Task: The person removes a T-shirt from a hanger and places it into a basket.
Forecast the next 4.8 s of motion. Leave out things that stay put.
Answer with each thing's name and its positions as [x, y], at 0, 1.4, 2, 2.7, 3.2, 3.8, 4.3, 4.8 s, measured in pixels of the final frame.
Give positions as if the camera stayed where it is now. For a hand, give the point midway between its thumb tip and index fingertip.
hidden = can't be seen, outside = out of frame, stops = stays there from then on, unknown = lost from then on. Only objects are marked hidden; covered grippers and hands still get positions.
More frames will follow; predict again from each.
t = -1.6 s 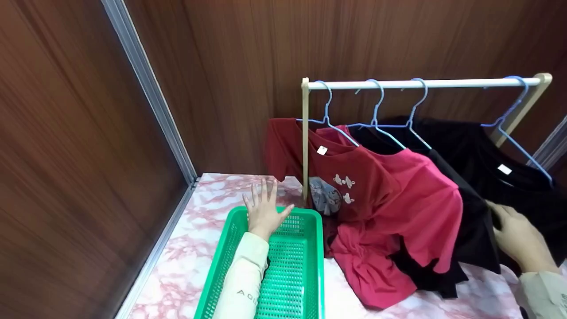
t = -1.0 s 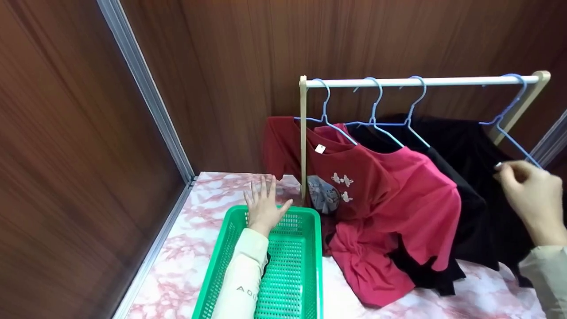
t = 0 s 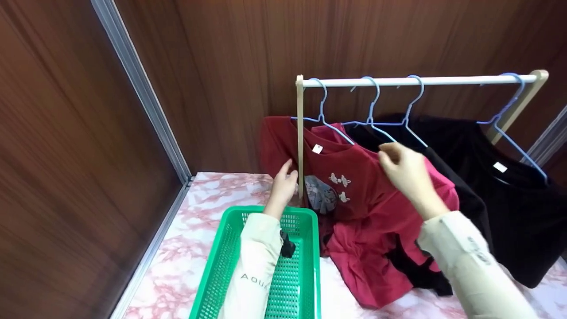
dark red printed T-shirt: [333, 180] [339, 171] [364, 185] [379, 205] [372, 218] [363, 229] stops
blue wire hanger: [321, 122] [341, 105] [377, 123] [414, 159] [393, 180] [391, 199] [393, 204] [402, 205]
left hand: [297, 162] [307, 160] [306, 157] [325, 151] [341, 165] [342, 180] [330, 180] [315, 176]
right hand: [384, 147] [387, 139] [426, 164] [463, 202] [448, 212] [405, 211] [410, 212] [422, 213]

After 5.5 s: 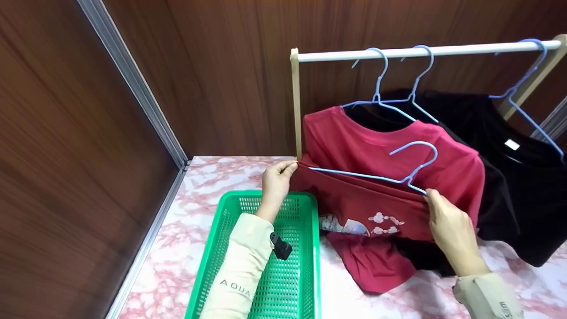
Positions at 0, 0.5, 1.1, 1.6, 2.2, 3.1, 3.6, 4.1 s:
dark red printed T-shirt: [359, 204] [360, 205] [373, 207] [366, 211] [358, 221] [363, 228] [359, 210] [353, 196]
blue wire hanger: [407, 183] [410, 176] [390, 143] [374, 140] [375, 134] [354, 129] [363, 121] [365, 117]
left hand: [302, 160] [301, 167] [352, 193] [374, 215] [365, 225] [348, 225] [344, 199] [334, 176]
right hand: [431, 194] [430, 189] [410, 159] [390, 157] [395, 144] [375, 144] [385, 132] [388, 127]

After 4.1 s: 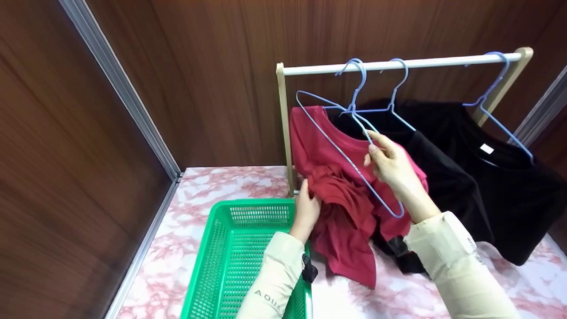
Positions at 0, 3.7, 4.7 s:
dark red printed T-shirt: [341, 202] hidden [250, 251]
blue wire hanger: [348, 126] [322, 125] [320, 126]
right hand: [370, 135] [340, 135] [337, 143]

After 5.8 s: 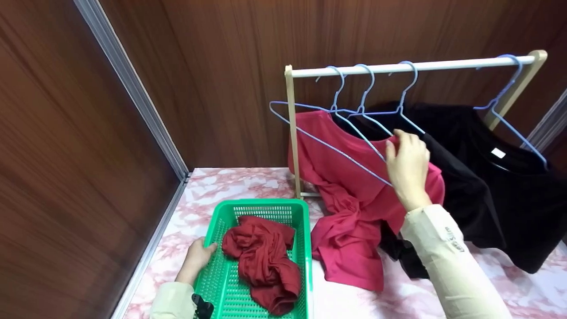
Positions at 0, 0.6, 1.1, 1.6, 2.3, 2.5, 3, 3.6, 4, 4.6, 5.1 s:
pink T-shirt: [363, 195] [363, 195] [371, 182] [383, 177] [400, 202] [407, 211] [403, 230] [395, 239] [392, 238] [387, 240] [379, 238]
blue wire hanger: [361, 113] [361, 113] [378, 104] [396, 105] [426, 134] [434, 147] [422, 180] [411, 195] [406, 199] [391, 204] [379, 204]
green plastic basket: [255, 263] [250, 256] [248, 250] [250, 248] [249, 247] [250, 247] [250, 247] [250, 246] [251, 245] [253, 245] [247, 246]
left hand: [218, 241] [213, 235] [213, 228] [213, 225] [213, 222] [213, 221] [213, 219] [212, 215] [214, 215] [217, 214] [244, 188]
right hand: [395, 133] [401, 135] [412, 128] [435, 130] [469, 167] [475, 182] [463, 212] [454, 223] [449, 225] [438, 227] [426, 225]

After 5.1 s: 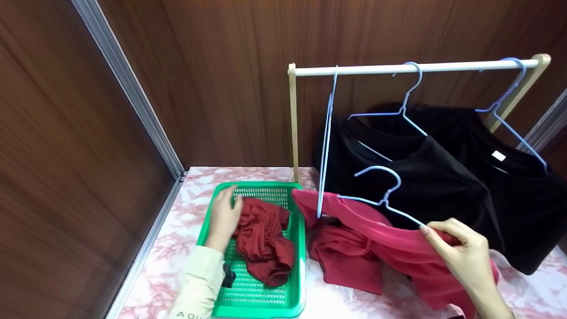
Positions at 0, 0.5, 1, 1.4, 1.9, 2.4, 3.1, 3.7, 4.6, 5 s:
pink T-shirt: [385, 241] [380, 244] [375, 244] [371, 248] [367, 248] [377, 246] [376, 241] [371, 247] [367, 247] [367, 250]
blue wire hanger: [384, 206] [371, 209] [364, 209] [378, 216] [385, 224] [420, 226] [405, 214] [383, 193] [370, 188] [368, 186]
left hand: [243, 187] [298, 191] [322, 204] [331, 211] [321, 200] [294, 192] [298, 198] [350, 225] [362, 240] [355, 240]
right hand: [429, 227] [416, 229] [406, 226] [384, 216] [386, 221] [418, 220] [419, 212] [403, 195] [388, 189] [387, 189]

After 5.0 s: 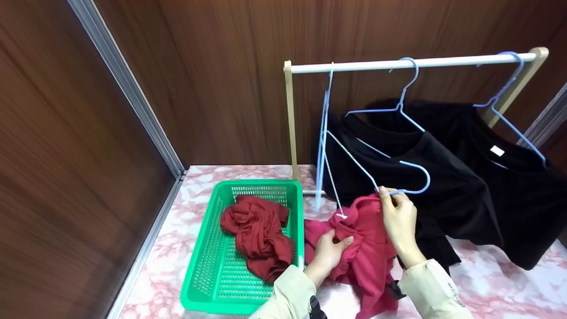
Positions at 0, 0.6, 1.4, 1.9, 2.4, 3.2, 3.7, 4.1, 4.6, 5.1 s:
pink T-shirt: [365, 246] [365, 254] [363, 257] [356, 250] [350, 244] [305, 224] [272, 221] [251, 218] stops
blue wire hanger: [366, 183] [366, 176] [363, 160] [360, 157] [359, 138] [348, 132] [347, 131] [348, 128] [341, 128] [340, 128]
left hand: [353, 237] [353, 250] [352, 241] unknown
right hand: [385, 186] [381, 171] [375, 150] [365, 138] [365, 128] [354, 112] [351, 113] stops

